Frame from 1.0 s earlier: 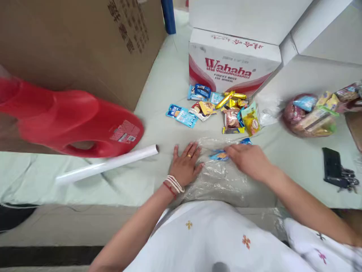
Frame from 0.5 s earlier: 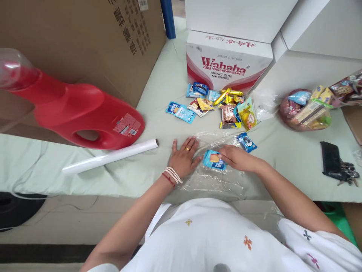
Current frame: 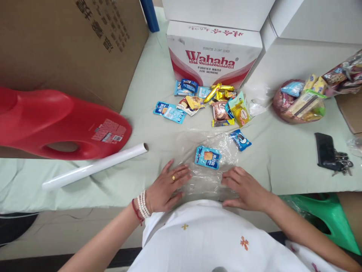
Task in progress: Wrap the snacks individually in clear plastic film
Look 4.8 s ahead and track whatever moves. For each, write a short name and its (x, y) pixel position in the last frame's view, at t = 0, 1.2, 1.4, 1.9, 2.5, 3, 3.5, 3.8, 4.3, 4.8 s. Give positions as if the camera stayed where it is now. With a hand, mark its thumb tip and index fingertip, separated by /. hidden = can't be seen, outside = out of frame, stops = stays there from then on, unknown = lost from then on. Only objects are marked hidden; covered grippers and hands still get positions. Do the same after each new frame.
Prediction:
blue cracker packet: (208, 157) (208, 157) (203, 154) (213, 151) (203, 149) (251, 147) (312, 108) (313, 106) (318, 109) (318, 109)
clear plastic film sheet: (206, 166) (197, 140) (194, 152) (217, 150) (203, 148) (250, 146) (311, 108) (313, 107) (320, 108) hidden
clear plastic film sheet: hidden hidden hidden hidden hidden hidden hidden hidden (261, 107) (212, 165)
left hand: (183, 192)/(194, 177) (190, 143)/(180, 124) (184, 145)/(188, 141) (207, 153)/(213, 154) (202, 149)/(201, 145) (219, 163)/(217, 152) (191, 165)/(186, 158) (190, 167)/(186, 159) (188, 169)/(189, 167) (212, 160)/(210, 164)
right hand: (223, 200)/(221, 184) (207, 135)/(202, 136) (209, 159)/(200, 159) (213, 163)/(206, 162) (207, 152)/(205, 150) (266, 146)/(260, 141) (321, 102)/(318, 100) (331, 102)/(342, 91) (260, 112)/(259, 111) (213, 162)/(217, 165)

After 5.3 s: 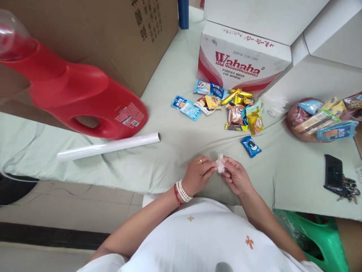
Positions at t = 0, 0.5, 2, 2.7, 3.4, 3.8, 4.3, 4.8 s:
clear plastic film sheet: (220, 163) (212, 156) (228, 171) (218, 156) (223, 158) (220, 157) (221, 158) (217, 159)
left hand: (217, 167)/(219, 170) (210, 156)/(207, 159) (216, 154)/(210, 158) (190, 147)/(188, 142) (227, 162)/(224, 167) (222, 163)/(221, 167) (213, 156)/(209, 162) (195, 153)/(193, 160)
right hand: (224, 160)/(222, 165) (235, 163)/(236, 167) (235, 161)/(235, 166) (239, 158)/(239, 162) (231, 162)/(230, 161) (227, 161)/(226, 163) (242, 154)/(233, 159) (230, 152)/(231, 157)

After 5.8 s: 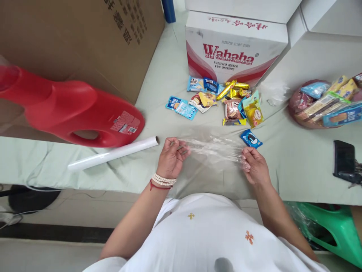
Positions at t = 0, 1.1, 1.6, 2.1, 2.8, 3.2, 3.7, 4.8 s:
clear plastic film sheet: (214, 151) (213, 155) (216, 161) (215, 162) (210, 162) stops
pair of light blue snack packets: (183, 108) (183, 108) (183, 108) (183, 108) (174, 103) (170, 98) (209, 145) (213, 158)
left hand: (181, 139)/(175, 143) (196, 167)/(194, 157) (182, 183)/(194, 157) (199, 167)/(200, 149) (199, 167)/(199, 149) (198, 168)/(200, 149) (198, 168)/(195, 146) (194, 169)/(191, 147)
right hand: (244, 149)/(245, 153) (238, 151)/(241, 154) (264, 158)/(263, 153) (250, 182)/(244, 174) (185, 104)/(186, 106) (173, 103)/(174, 101) (213, 136)/(201, 137) unknown

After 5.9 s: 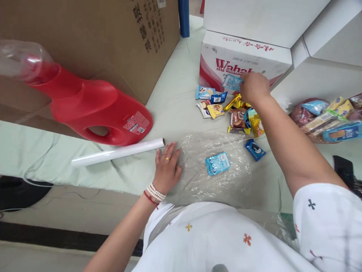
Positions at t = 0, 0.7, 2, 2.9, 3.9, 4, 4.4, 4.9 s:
clear plastic film sheet: (215, 168) (215, 168) (212, 153) (209, 160) (226, 162) (227, 163) (232, 164) (229, 165)
pair of light blue snack packets: (218, 163) (218, 163) (218, 163) (216, 163) (222, 160) (224, 162) (229, 163) (227, 163)
small light blue snack packet: (233, 83) (216, 165) (220, 159) (216, 162) (220, 160) (222, 161) (228, 163) (226, 162)
left hand: (177, 165)/(182, 152) (186, 178)/(194, 170) (177, 147)/(178, 141) (199, 162)/(203, 162) (220, 164)/(222, 152) (219, 162)/(222, 154) (223, 164)/(223, 164) (225, 165)/(221, 158)
right hand: (243, 86)/(243, 84) (221, 164)/(215, 156) (238, 151)/(236, 149) (227, 172)/(212, 169) (228, 175)/(215, 174) (228, 175)/(215, 174) (234, 174)/(227, 170) (237, 169)/(231, 167)

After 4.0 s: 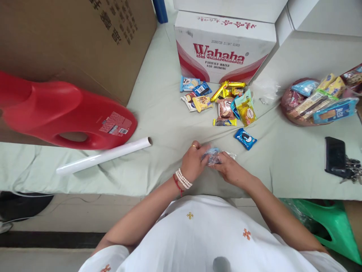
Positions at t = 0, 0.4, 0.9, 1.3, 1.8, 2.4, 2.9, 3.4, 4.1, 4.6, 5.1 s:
clear plastic film sheet: (215, 156) (221, 156) (218, 157) (213, 157) outside (333, 87) (341, 85) hidden hidden hidden hidden
pair of light blue snack packets: (212, 155) (217, 156) (215, 156) (213, 157) outside (333, 87) (340, 87) stops
small light blue snack packet: (212, 154) (217, 155) (215, 155) (213, 157) outside (333, 87) (341, 85) hidden hidden hidden hidden
clear plastic film sheet: hidden hidden hidden hidden hidden hidden (263, 95) (230, 143) (192, 153) (200, 147) (204, 150)
folded piece of clear plastic film: hidden hidden hidden hidden hidden hidden (264, 95) (239, 136) (242, 129) (268, 116) (268, 116)
left hand: (208, 155)/(210, 147) (213, 156)/(213, 157) (215, 157)/(211, 151) (214, 148)/(211, 154) (194, 161)/(190, 165) (196, 162)/(192, 165) (194, 164)/(192, 164) (212, 154)/(207, 145) (193, 142)/(192, 146) (199, 142)/(196, 145) (205, 150)/(202, 152)
right hand: (219, 167)/(206, 168) (223, 166)/(216, 163) (226, 160)/(220, 160) (214, 169)/(211, 154) outside (341, 83)/(349, 88) (268, 90)/(266, 90) (247, 136)/(250, 141) (253, 129)/(253, 134) (228, 136)/(229, 135) (202, 154)/(203, 154)

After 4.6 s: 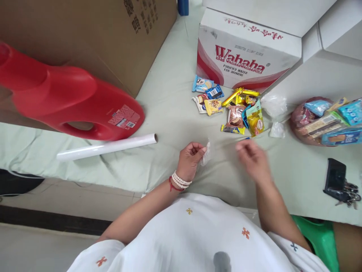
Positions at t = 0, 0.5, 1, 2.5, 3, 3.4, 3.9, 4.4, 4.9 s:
clear plastic film sheet: (206, 153) (210, 156) (217, 151) (216, 164) (213, 164) (209, 169) (202, 166) stops
left hand: (207, 148)/(202, 150) (212, 157)/(207, 158) (199, 154)/(197, 154) (201, 152)/(200, 155) (207, 153)/(203, 156) (195, 151)/(192, 155) (180, 153)/(177, 157) (189, 169)/(192, 154) (182, 166)/(182, 149)
right hand: (237, 146)/(237, 145) (207, 161)/(209, 160) (242, 154)/(243, 153) (231, 153)/(232, 155) (237, 159)/(231, 155) (225, 166)/(227, 163) (229, 165)/(233, 165) (247, 180)/(250, 180) (250, 154)/(260, 144)

